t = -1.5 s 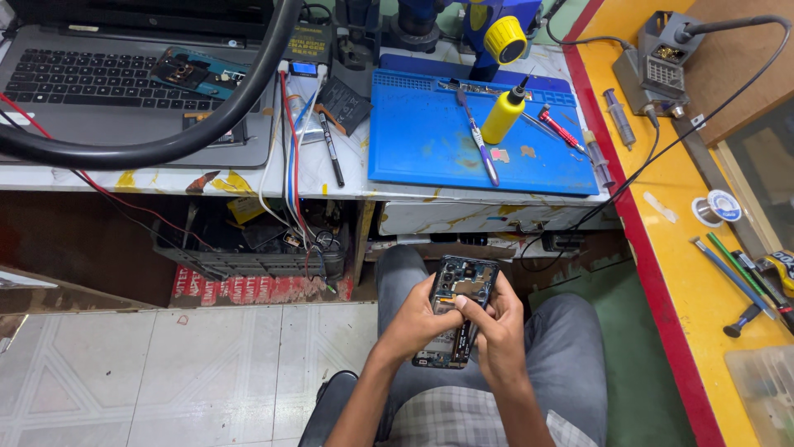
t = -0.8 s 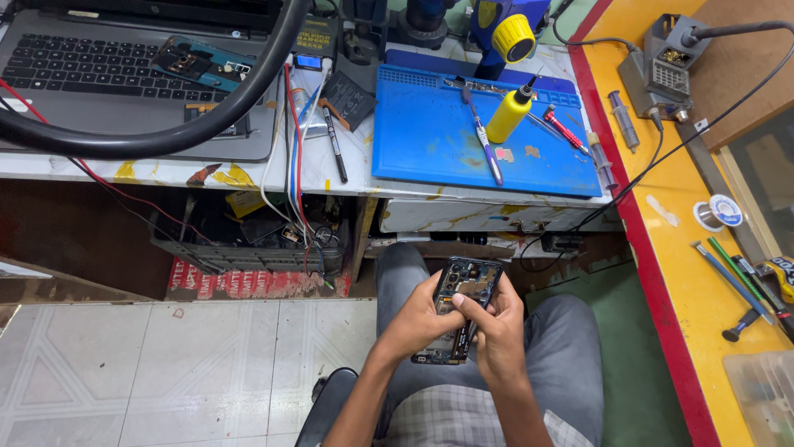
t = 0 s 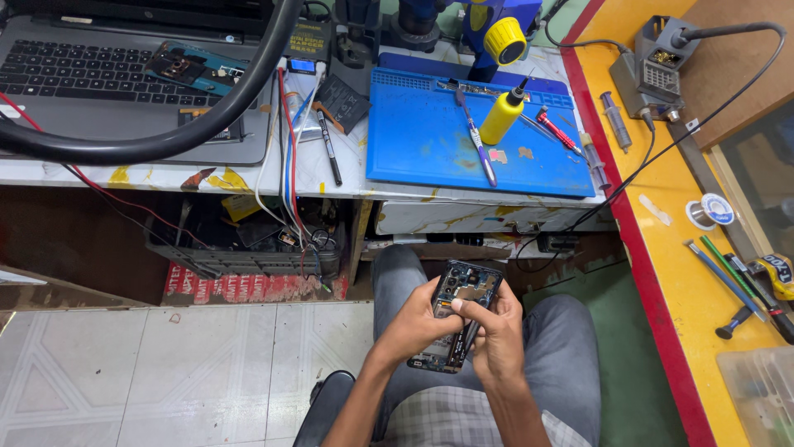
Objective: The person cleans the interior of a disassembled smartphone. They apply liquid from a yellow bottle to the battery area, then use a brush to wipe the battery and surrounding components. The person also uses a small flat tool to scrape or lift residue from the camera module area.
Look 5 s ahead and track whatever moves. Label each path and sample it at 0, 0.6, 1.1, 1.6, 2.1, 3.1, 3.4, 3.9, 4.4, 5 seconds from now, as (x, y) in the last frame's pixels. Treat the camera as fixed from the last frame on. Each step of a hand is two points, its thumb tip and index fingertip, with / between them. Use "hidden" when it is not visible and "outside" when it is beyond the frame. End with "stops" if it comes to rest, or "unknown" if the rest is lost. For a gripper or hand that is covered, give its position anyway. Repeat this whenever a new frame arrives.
right hand: (458, 302)/(471, 281) (456, 303)/(468, 275) (458, 305)/(467, 274) (455, 305)/(466, 280) (457, 303)/(469, 282) (455, 302)/(466, 275) (453, 302)/(462, 274) (448, 302)/(463, 278) (453, 302)/(468, 281) (465, 295)/(460, 269)

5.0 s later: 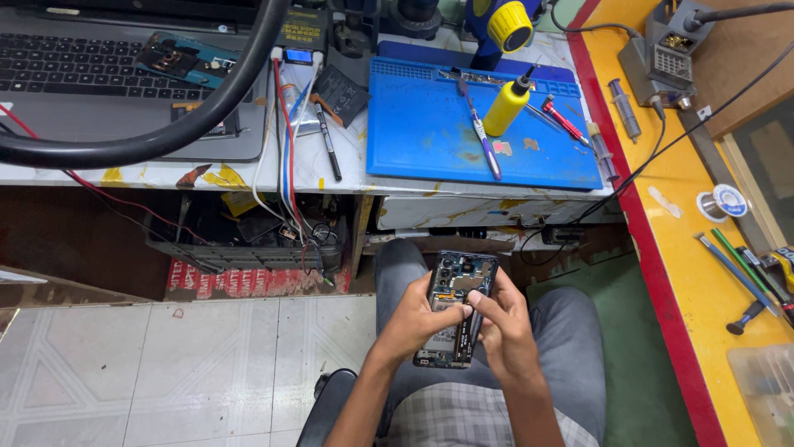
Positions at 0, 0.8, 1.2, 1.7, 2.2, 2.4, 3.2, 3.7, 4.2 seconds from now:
opened smartphone with exposed internals: (455, 310) (458, 311) (449, 309) (426, 293) (391, 271) (391, 271) (389, 272) stops
left hand: (467, 309)/(470, 283) (471, 309)/(474, 285) (461, 308)/(465, 284) (436, 287)/(441, 267) (399, 260)/(398, 235) (401, 260)/(399, 235) (401, 263)/(398, 235) (398, 261)/(393, 233) (392, 259)/(389, 233)
right hand: (474, 295)/(468, 268) (468, 299)/(472, 270) (465, 297)/(467, 277) (472, 295)/(462, 266) (428, 305)/(421, 290) (428, 305)/(422, 291) (426, 309)/(422, 295) (433, 300)/(419, 295) (427, 305)/(416, 294)

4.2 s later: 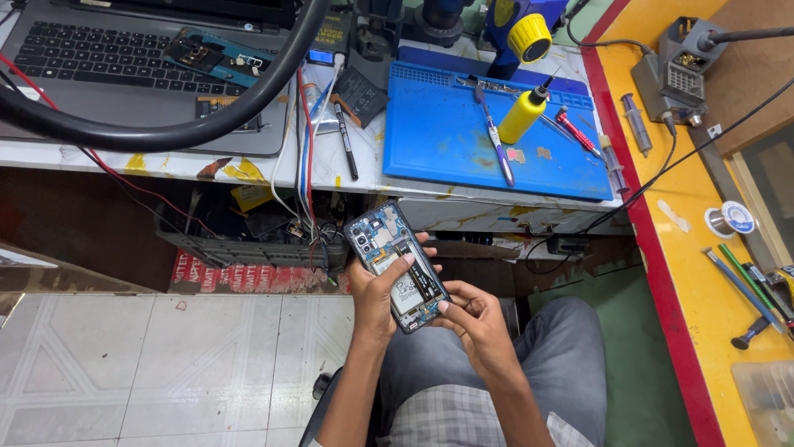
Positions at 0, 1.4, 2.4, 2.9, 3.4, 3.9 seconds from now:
left hand: (410, 255)/(407, 230) (428, 267)/(399, 226) stops

